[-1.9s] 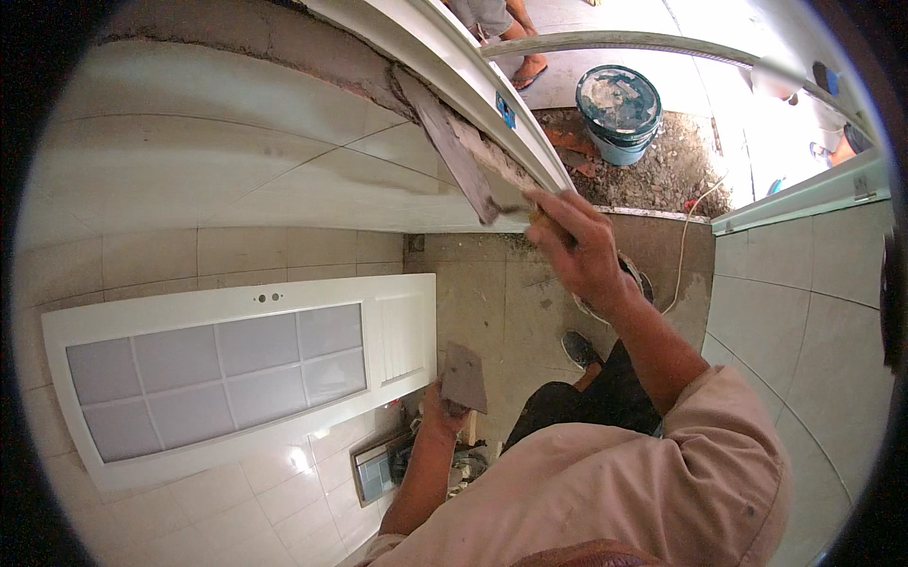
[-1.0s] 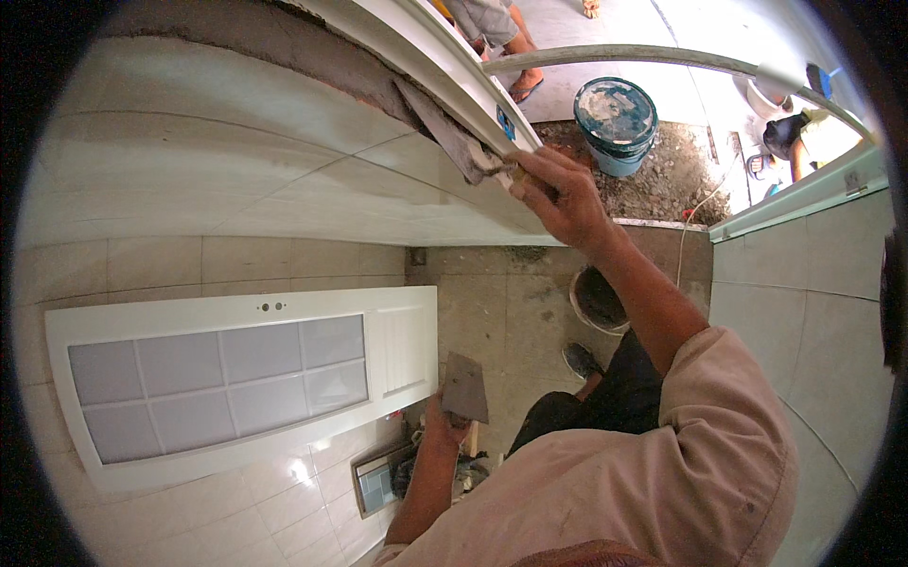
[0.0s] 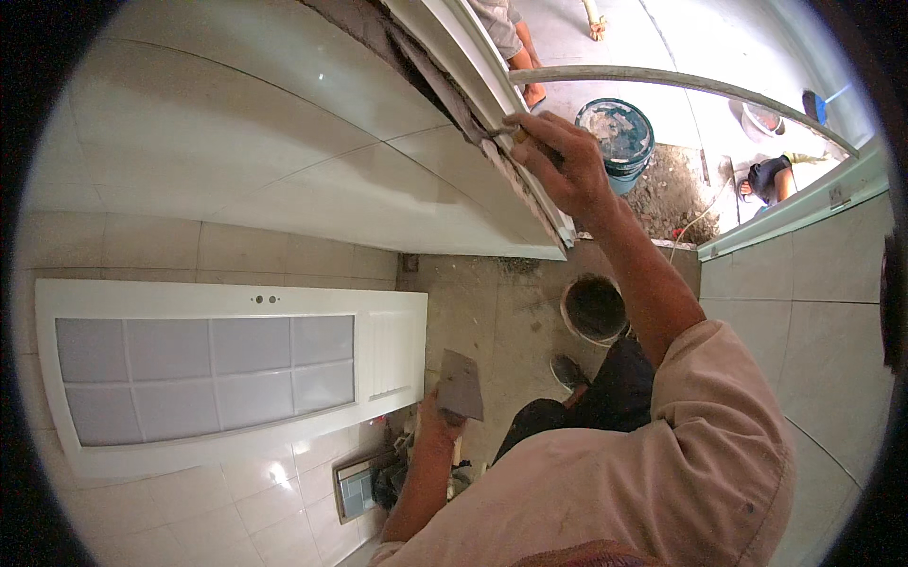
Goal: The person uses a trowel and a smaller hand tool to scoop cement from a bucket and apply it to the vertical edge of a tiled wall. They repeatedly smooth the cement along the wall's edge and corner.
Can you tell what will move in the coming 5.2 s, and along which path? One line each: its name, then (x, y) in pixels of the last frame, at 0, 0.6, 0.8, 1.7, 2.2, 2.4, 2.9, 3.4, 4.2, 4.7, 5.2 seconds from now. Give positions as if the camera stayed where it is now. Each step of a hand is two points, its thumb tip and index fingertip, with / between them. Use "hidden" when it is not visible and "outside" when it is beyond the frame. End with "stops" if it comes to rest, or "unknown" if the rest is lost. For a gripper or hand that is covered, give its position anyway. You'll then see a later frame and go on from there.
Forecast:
pointed trowel with wooden handle: (465, 119) (480, 173) (477, 142) (584, 434) (634, 299) (618, 284) (628, 262) (585, 305) (570, 324) (554, 291) (579, 288)
flat rectangular plastering float: (460, 387) (460, 392) (459, 390) (517, 431) (529, 348) (539, 320) (552, 306) (511, 307) (525, 301) (526, 301) (546, 276)
left hand: (438, 385)/(450, 376) (438, 387)/(450, 380) (437, 386)/(450, 379) (508, 422)/(531, 424) (520, 339)/(534, 337) (531, 314)/(541, 314) (546, 302)/(553, 302) (502, 303)/(512, 300) (513, 298)/(522, 289) (517, 290)/(529, 286) (534, 278)/(538, 275)
right hand: (520, 155)/(512, 124) (528, 212)/(524, 181) (526, 178)/(522, 147) (619, 452)/(619, 444) (640, 327)/(648, 322) (622, 295)/(626, 298) (625, 273)/(622, 272) (608, 306)/(603, 296) (589, 328)/(589, 324) (571, 304)/(572, 301) (588, 312)/(592, 309)

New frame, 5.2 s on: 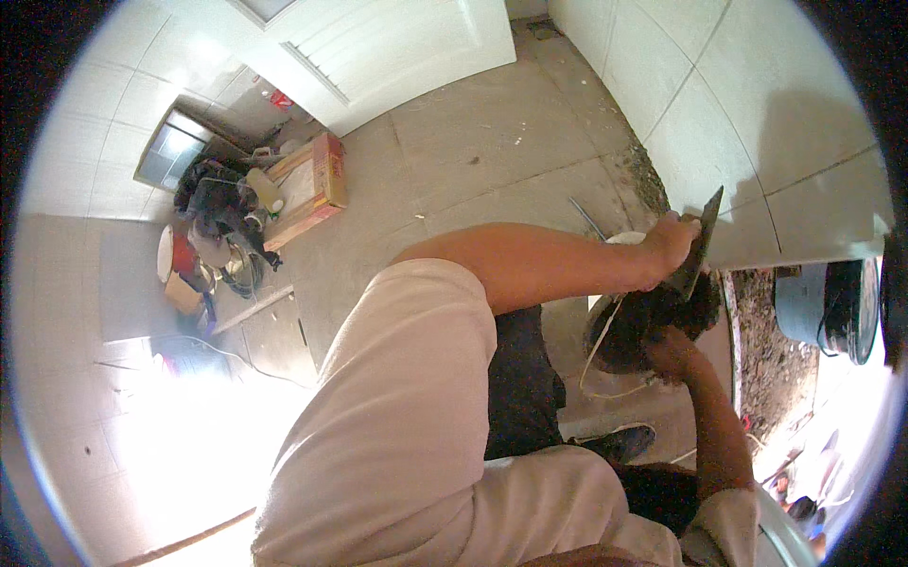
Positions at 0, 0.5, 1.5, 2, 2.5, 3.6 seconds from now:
pointed trowel with wooden handle: (681, 315) (687, 326) (631, 325) (677, 310) (712, 266) (704, 257)
flat rectangular plastering float: (698, 244) (704, 259) (681, 241) (609, 177) (648, 154) (726, 273)
left hand: (691, 219)/(687, 226) (698, 236)/(698, 261) (690, 215)/(699, 241) (599, 146)/(617, 161) (639, 130)/(659, 136) (712, 239)/(735, 231)
right hand: (648, 348)/(650, 351) (656, 356)/(662, 354) (643, 349)/(631, 359) (660, 362)/(660, 355) (696, 344)/(699, 316) (665, 328)/(710, 294)

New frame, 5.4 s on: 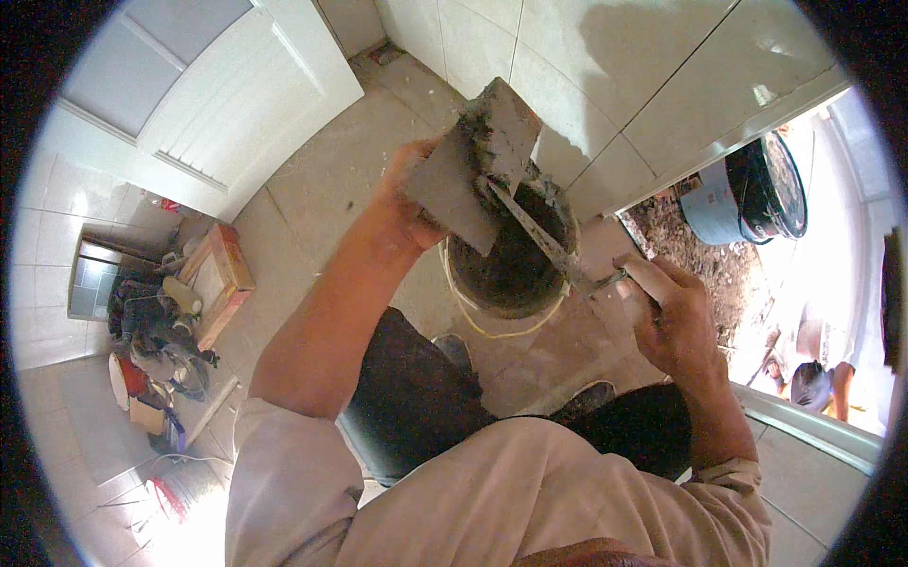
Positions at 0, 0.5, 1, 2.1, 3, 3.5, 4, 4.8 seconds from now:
pointed trowel with wooden handle: (560, 258) (594, 248) (567, 265) (696, 154) (669, 142) (688, 150) (693, 157) (690, 168)
flat rectangular plastering float: (472, 167) (478, 180) (492, 181) (369, 119) (360, 123) (406, 126) (408, 132) (433, 134)
left hand: (449, 138)/(484, 135) (463, 142)/(500, 141) (482, 145)/(516, 148) (348, 105)/(379, 95) (337, 109)/(373, 100) (381, 108)/(418, 101) (376, 114)/(414, 109) (397, 116)/(441, 110)
right hand: (629, 287)/(630, 264) (651, 266)/(644, 244) (615, 282)/(606, 280) (695, 207)/(686, 186) (668, 195)/(665, 178) (690, 197)/(676, 180) (703, 201)/(683, 185) (698, 206)/(688, 187)

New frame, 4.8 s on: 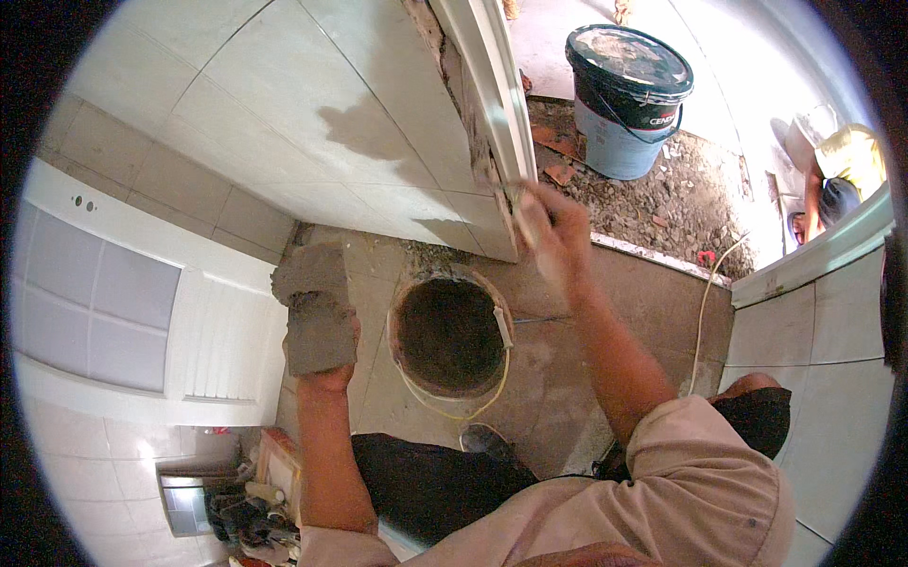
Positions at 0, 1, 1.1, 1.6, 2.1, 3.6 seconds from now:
pointed trowel with wooden handle: (490, 170) (449, 341) (452, 344) (491, 131) (465, 127) (484, 130)
flat rectangular plastering float: (318, 310) (371, 309) (374, 299) (350, 299) (343, 303) (349, 295)
left hand: (288, 316)/(309, 292) (345, 290)/(368, 282) (345, 282)/(368, 273) (336, 297)/(356, 281) (318, 302)/(339, 285) (353, 294)/(354, 278)
right hand: (520, 193)/(510, 183) (483, 321)/(500, 330) (485, 328)/(504, 349) (541, 164)/(522, 161) (504, 167)/(496, 160) (535, 173)/(505, 183)

